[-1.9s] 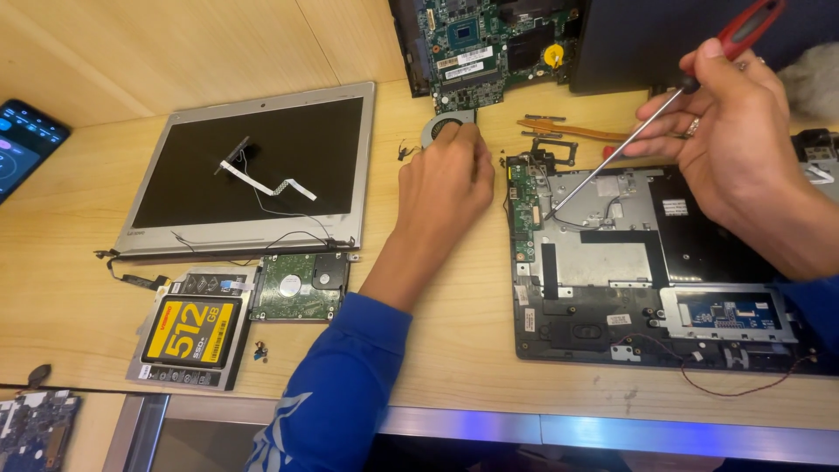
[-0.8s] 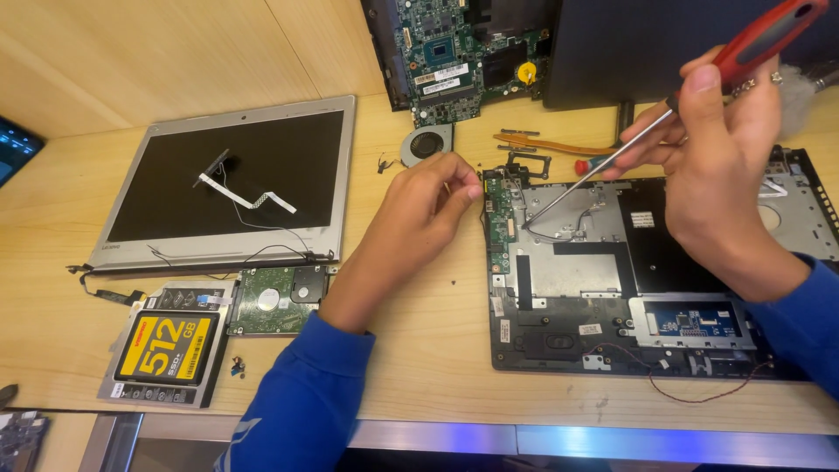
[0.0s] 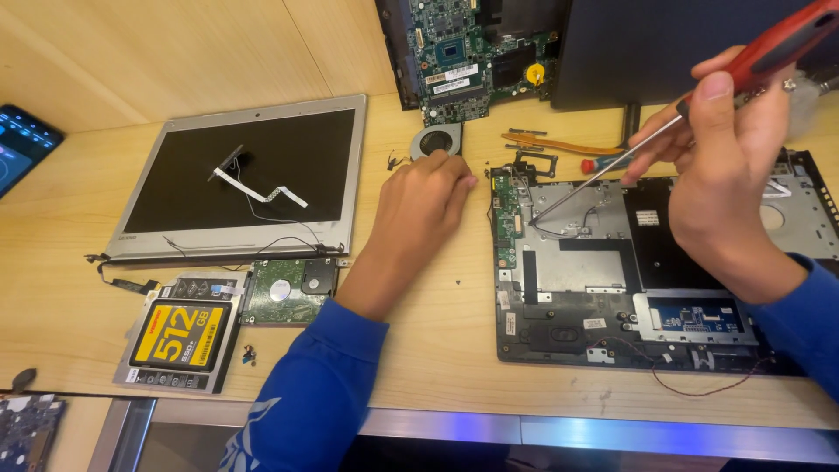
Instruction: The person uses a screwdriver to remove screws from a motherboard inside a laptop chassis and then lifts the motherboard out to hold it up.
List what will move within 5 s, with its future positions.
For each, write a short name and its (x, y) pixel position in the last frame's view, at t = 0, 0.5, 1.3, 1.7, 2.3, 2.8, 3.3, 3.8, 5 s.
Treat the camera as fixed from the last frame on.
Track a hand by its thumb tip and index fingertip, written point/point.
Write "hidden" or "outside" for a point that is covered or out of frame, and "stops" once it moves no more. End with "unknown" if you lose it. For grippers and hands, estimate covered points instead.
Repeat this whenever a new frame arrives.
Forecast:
long red-handled screwdriver: (680, 114) (638, 117) (643, 181) (642, 178) (618, 182) stops
left hand: (469, 176)/(461, 186) (465, 296)/(467, 148) (484, 211)/(455, 141) (497, 191)/(449, 127) (437, 190)/(430, 157) (435, 176)/(438, 171) (442, 175)/(447, 164) (438, 172)/(446, 169) (458, 188)/(463, 189)
right hand: (713, 74)/(701, 72) (670, 69)/(652, 98) (630, 133)/(622, 145) (629, 124)/(621, 140) (602, 129)/(602, 144) (603, 132)/(600, 150) (602, 134)/(600, 152) stops

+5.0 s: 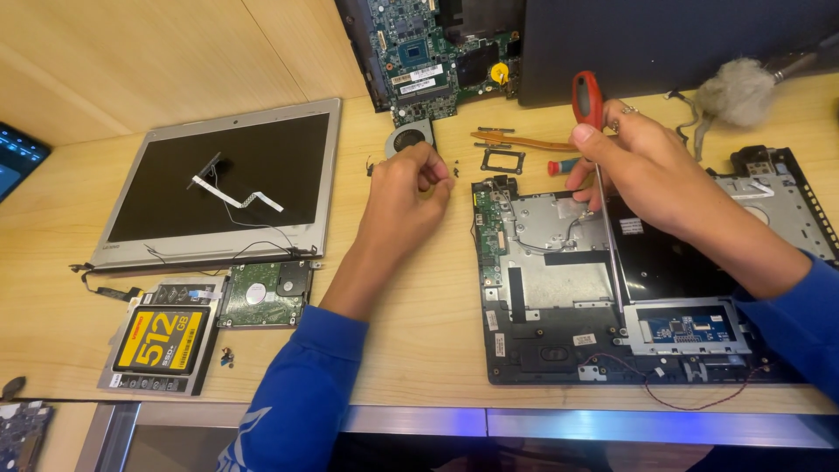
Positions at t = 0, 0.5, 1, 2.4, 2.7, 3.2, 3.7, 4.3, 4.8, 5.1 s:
long red-handled screwdriver: (599, 178) (609, 177) (605, 180) outside outside outside outside stops
left hand: (443, 187)/(447, 187) (420, 185)/(429, 178) (445, 177)/(447, 178) (548, 234)/(557, 194) (526, 238)/(543, 212) (516, 234)/(528, 203) (519, 237)/(529, 210) (514, 193)/(513, 191) (593, 178)/(581, 142) (527, 146)/(521, 136)
right hand: (576, 128)/(576, 142) (585, 127)/(589, 142) (580, 128)/(581, 143) outside outside (834, 93)/outside (794, 105)/outside (776, 113)/(833, 28) (788, 115)/outside (786, 120)/outside

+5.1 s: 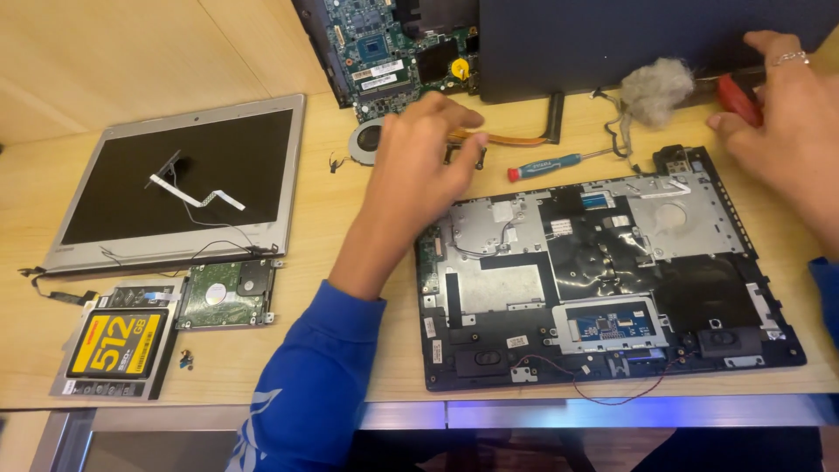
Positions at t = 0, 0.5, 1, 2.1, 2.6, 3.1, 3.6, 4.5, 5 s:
dusting brush with fluffy grey bristles: (690, 85) (690, 85) (690, 85) hidden hidden (693, 86) (502, 202) (478, 249) (484, 186)
left hand: (485, 137)/(481, 128) (420, 175)/(418, 175) (411, 170)/(418, 171) (428, 181)/(433, 178) (424, 174)/(429, 177) (423, 185)/(431, 182) (430, 182)/(438, 181) (436, 181)/(439, 182) (433, 179)/(442, 188)
right hand: (713, 119)/(753, 38) (724, 105)/(729, 62) (716, 117)/(731, 70) unknown

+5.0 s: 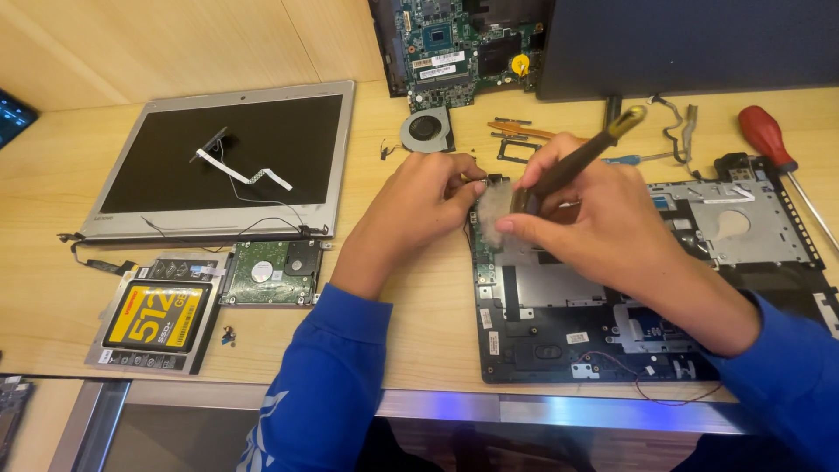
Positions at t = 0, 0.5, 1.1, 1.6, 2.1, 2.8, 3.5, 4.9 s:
dusting brush with fluffy grey bristles: (532, 197) (545, 188) (540, 205) (563, 219) (607, 209) (791, 62) outside outside
left hand: (477, 187)/(483, 196) (477, 188)/(484, 194) (479, 188)/(484, 187) (482, 193)/(486, 188) (479, 191)/(483, 185) (468, 193)/(475, 191) (437, 180)/(449, 179) (465, 164)/(466, 172)
right hand: (500, 226)/(523, 197) (505, 221)/(524, 184) (501, 242)/(523, 207) (508, 248)/(544, 236) (528, 229)/(558, 229) (766, 96)/(820, 50) outside (785, 165)/(776, 136)

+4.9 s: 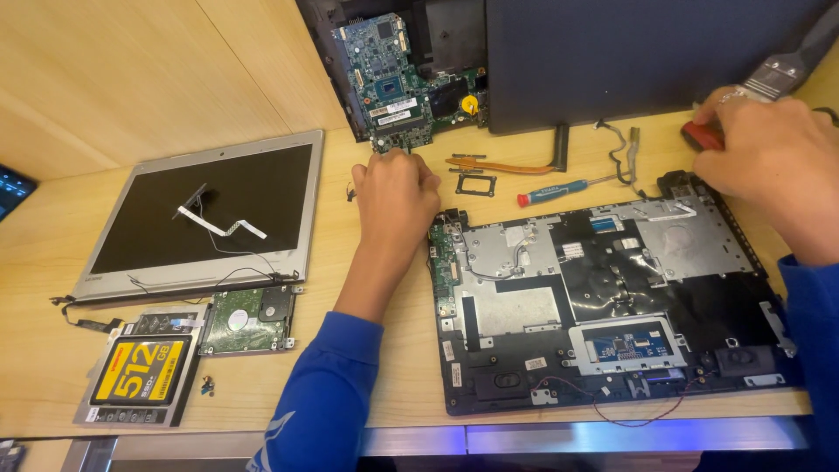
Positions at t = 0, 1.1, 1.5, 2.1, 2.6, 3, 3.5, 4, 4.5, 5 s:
green laptop motherboard: (400, 97) (400, 97) (405, 97) (348, 74) (314, 107) (392, 154) (475, 206) (495, 213) (525, 155) (576, 208)
left hand: (421, 180)/(424, 188) (414, 181)/(373, 151) (395, 135)/(364, 122) (327, 115)/(315, 122) (255, 110)/(281, 104) (330, 102)/(351, 122) (426, 130)/(430, 162) (443, 163)/(459, 159) (426, 150)/(454, 145) (442, 159)/(487, 156)
right hand: (711, 156)/(703, 130) (683, 116)/(717, 119) (683, 126)/(708, 125) (681, 126)/(706, 127) (677, 118)/(697, 112) (632, 120)/(638, 112) (608, 136)/(577, 129) (558, 183)/(560, 180) (606, 127)/(600, 134) (630, 114)/(622, 135)

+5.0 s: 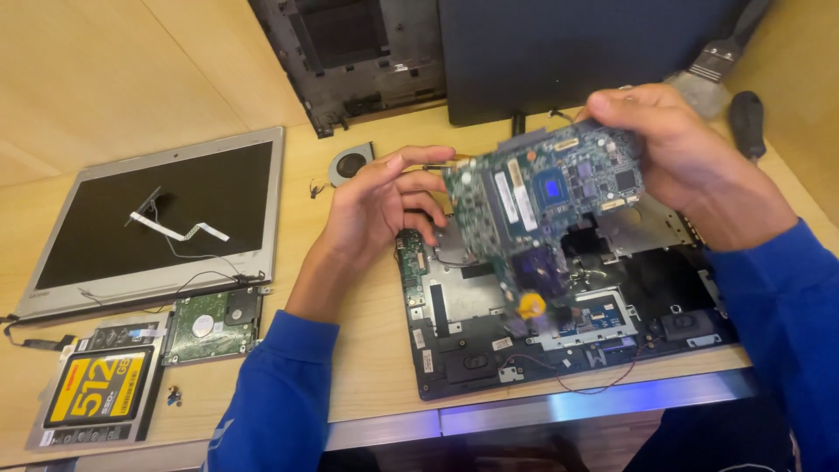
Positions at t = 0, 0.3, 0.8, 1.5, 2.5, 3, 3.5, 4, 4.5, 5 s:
green laptop motherboard: (543, 203) (547, 252) (540, 228) (570, 239) (590, 249) stops
left hand: (406, 161)/(451, 156) (437, 173)/(480, 171) (519, 229)/(519, 182) (557, 259)/(540, 200) (568, 275)/(554, 213) (565, 276)/(549, 213) (561, 276)/(507, 210) (558, 277)/(517, 209) (558, 278)/(504, 211) (564, 277)/(519, 211)
right hand: (589, 108)/(582, 130) (551, 143)/(549, 169) (654, 34)/(603, 77) (635, 79)/(625, 94) (611, 96)/(608, 108) stops

